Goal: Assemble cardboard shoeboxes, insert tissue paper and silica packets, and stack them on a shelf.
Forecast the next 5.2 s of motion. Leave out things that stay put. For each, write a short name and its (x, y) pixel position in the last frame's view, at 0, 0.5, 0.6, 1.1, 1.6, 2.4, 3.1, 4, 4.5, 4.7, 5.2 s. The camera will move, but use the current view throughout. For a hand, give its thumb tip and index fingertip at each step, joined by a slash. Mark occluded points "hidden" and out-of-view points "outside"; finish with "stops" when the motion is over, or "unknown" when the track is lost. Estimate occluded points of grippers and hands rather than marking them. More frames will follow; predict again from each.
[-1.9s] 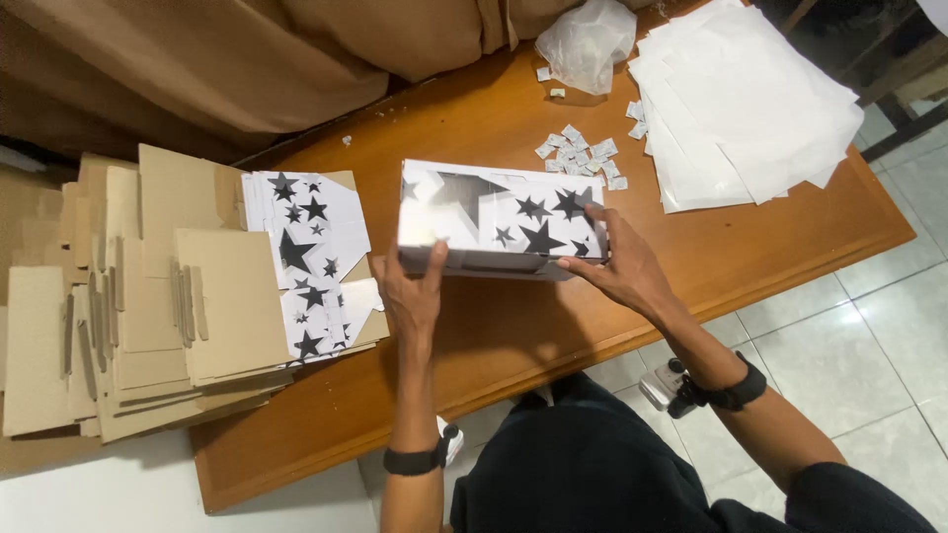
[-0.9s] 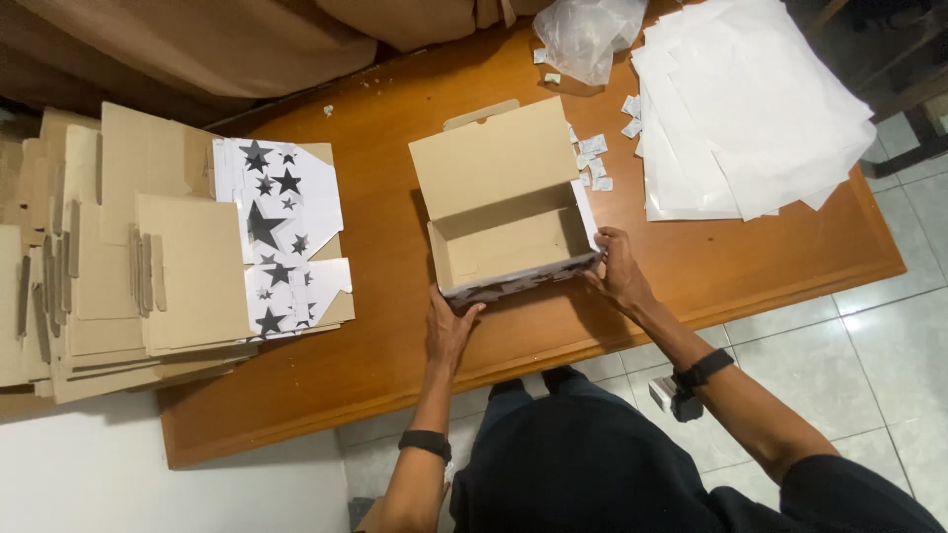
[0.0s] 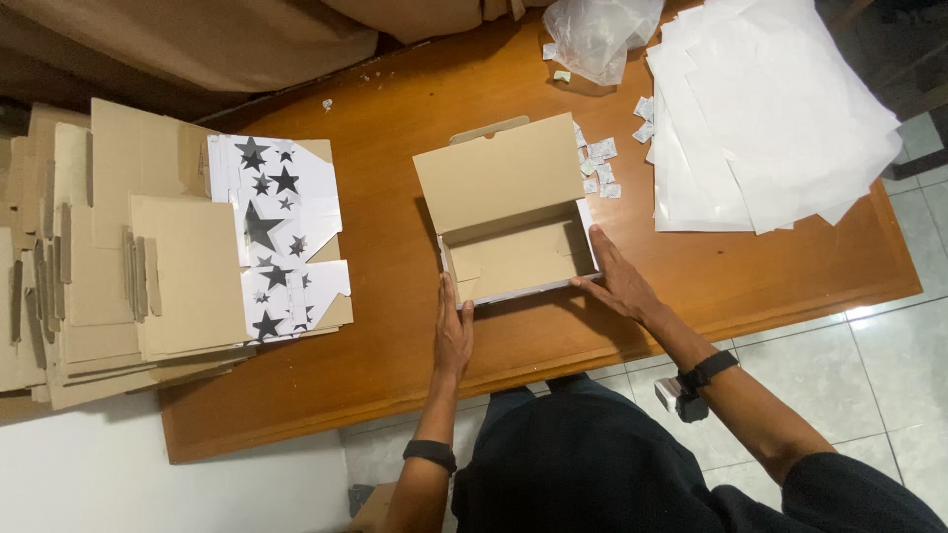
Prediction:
white tissue paper sheet: (782, 118) (782, 118) (782, 118) (782, 118) (782, 118) (782, 118) (782, 118) (804, 117) (788, 167) (726, 218) (576, 286)
left hand: (469, 300)/(445, 274) (472, 297)/(455, 271) (470, 298)/(454, 273) (463, 292)/(452, 261) (567, 277)/(567, 242) (759, 181)/(741, 157) (754, 155)/(718, 142) (782, 136)/(773, 112) (713, 233)/(697, 223) (661, 273)/(644, 265) (479, 313)/(464, 293)
right hand: (574, 280)/(596, 226) (572, 270)/(594, 220) (573, 268)/(596, 224) (581, 270)/(615, 230) (637, 287)/(684, 255) (816, 201)/(831, 176) (838, 147)/(870, 119) (831, 170)/(812, 216) (811, 201)/(786, 180) (761, 225)/(734, 215) (651, 265)/(600, 242)

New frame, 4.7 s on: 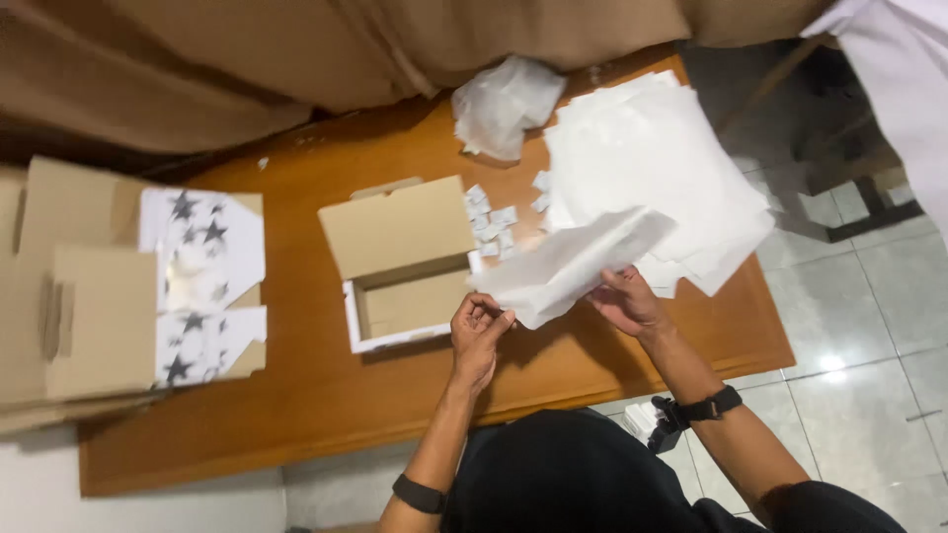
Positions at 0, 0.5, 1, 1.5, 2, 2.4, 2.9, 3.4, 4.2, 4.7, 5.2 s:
white tissue paper sheet: (566, 266) (461, 312) (416, 294) (422, 291) (415, 289) (422, 305) (428, 310) (428, 312) (427, 312) (422, 310) (407, 307)
left hand: (511, 314)/(496, 307) (354, 346)/(355, 326) (326, 351)/(327, 339) (331, 337)/(331, 337) (361, 317)/(363, 293) (386, 330)/(382, 293) (397, 340)/(397, 290) (392, 337)/(398, 289) (391, 342)/(400, 291) (405, 325)/(395, 285) (457, 285)/(448, 253)
right hand: (608, 273)/(593, 262) (491, 308)/(457, 285) (460, 281)/(467, 281) (468, 277)/(484, 273) (424, 297)/(408, 276) (434, 304)/(420, 280) (452, 318)/(439, 278) (454, 308)/(443, 281) (453, 306)/(438, 274) (448, 309)/(439, 281) (481, 276)/(492, 248)

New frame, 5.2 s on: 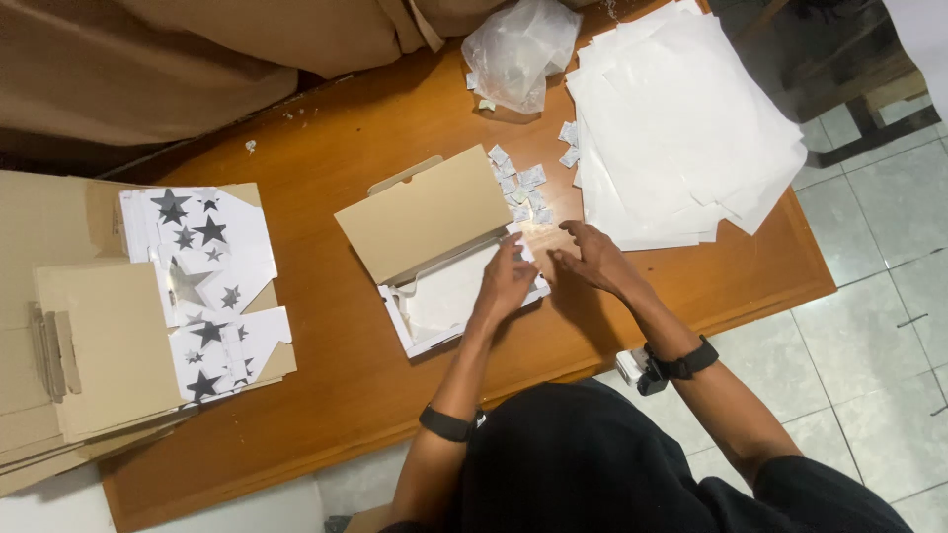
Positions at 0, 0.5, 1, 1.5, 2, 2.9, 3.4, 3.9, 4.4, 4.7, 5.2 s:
star-patterned shoebox: (452, 271) (452, 271) (452, 271) (452, 271) (452, 271) (465, 279) (471, 272) (472, 290) stops
small silica gel packet: hidden (563, 225) (558, 220) (586, 222) (498, 275) (471, 298) (471, 298) hidden hidden hidden hidden
left hand: (535, 268)/(518, 233) (585, 240)/(550, 220) (575, 234)/(541, 230) (584, 233)/(575, 222) (495, 272)/(492, 277) (400, 292)/(384, 283) (376, 264)/(361, 253) (361, 295)/(386, 295) (435, 334)/(424, 321) (459, 339)/(452, 316) (457, 333)/(462, 322)
right hand: (559, 255)/(565, 223) (575, 230)/(571, 212) (569, 222)/(568, 210) (593, 220)/(598, 215) (507, 273)/(504, 269) (509, 254)/(508, 234) (511, 207)/(526, 172) (543, 207)/(530, 226) (517, 273)/(523, 264) (490, 331)/(483, 303) (495, 322)/(482, 313)

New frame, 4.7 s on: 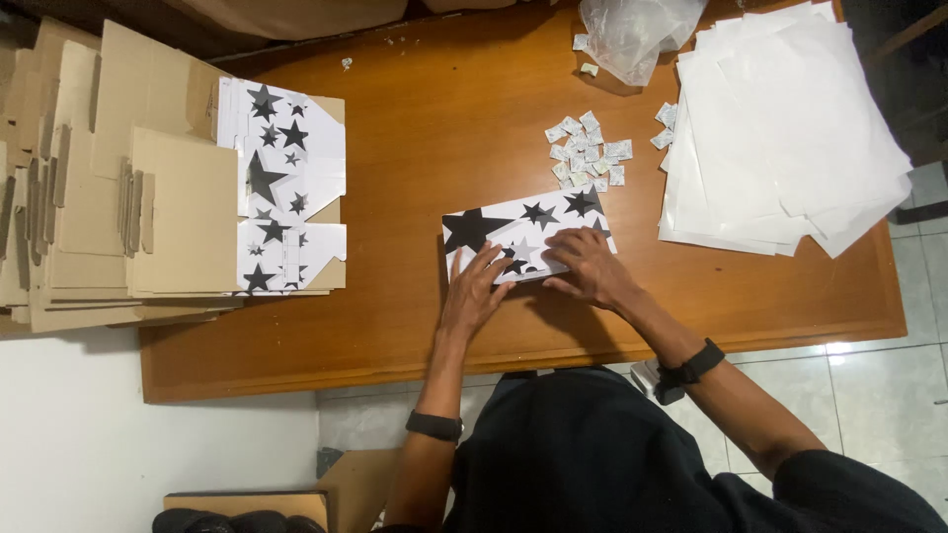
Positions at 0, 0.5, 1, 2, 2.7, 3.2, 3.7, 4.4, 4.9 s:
left hand: (513, 286)/(511, 262) (509, 281)/(516, 271) (508, 293)/(517, 283) (523, 291)/(524, 284) (523, 292)/(523, 285) (525, 287)/(525, 277) (525, 292)/(529, 280) (535, 291)/(531, 281) (581, 308)/(559, 290)
right hand: (547, 285)/(546, 255) (551, 278)/(541, 266) (571, 285)/(544, 275) (552, 294)/(534, 282) (560, 296)/(537, 284) (555, 289)/(547, 273) (557, 287)/(552, 270) (578, 279)/(563, 251) (610, 216)/(599, 187)

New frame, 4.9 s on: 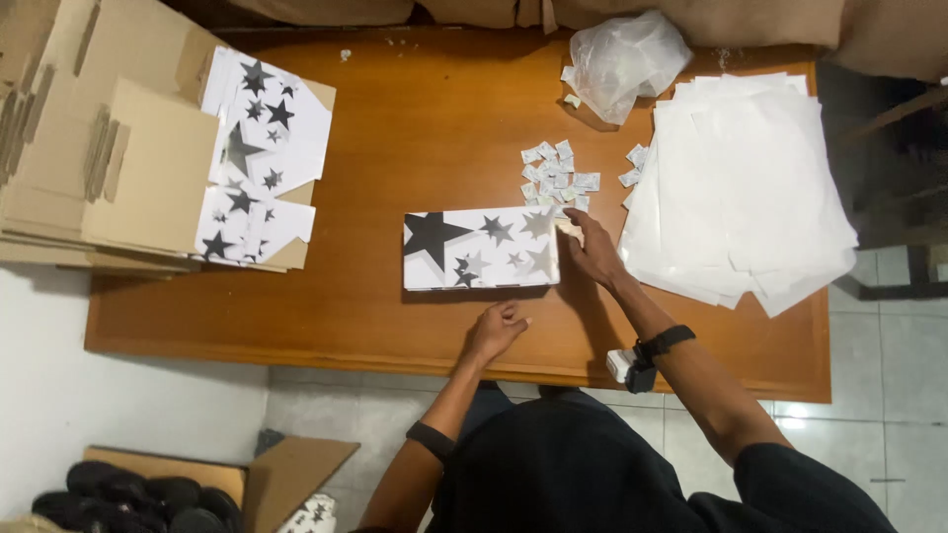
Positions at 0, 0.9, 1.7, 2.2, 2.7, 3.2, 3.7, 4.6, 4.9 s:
star-patterned shoebox: (481, 249) (466, 304) outside outside hidden hidden hidden hidden hidden
left hand: (529, 321)/(514, 301) (513, 356)/(476, 344) outside outside unknown
right hand: (573, 239)/(568, 209) (530, 312)/(507, 271) outside outside unknown

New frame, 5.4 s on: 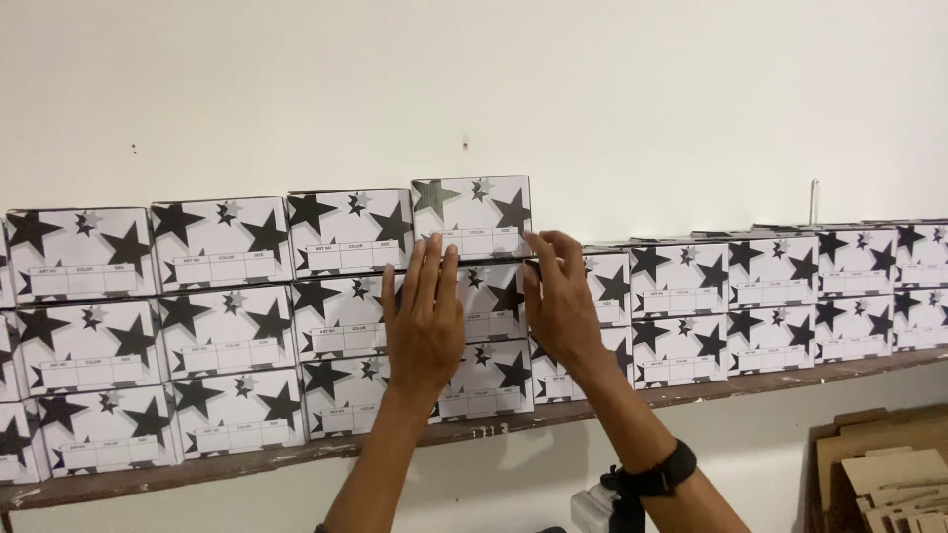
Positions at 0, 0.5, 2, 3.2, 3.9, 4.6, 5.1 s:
left hand: (448, 293)/(448, 249) (468, 312)/(449, 272) outside outside outside outside outside
right hand: (524, 267)/(527, 234) (511, 302)/(514, 266) outside outside outside outside outside

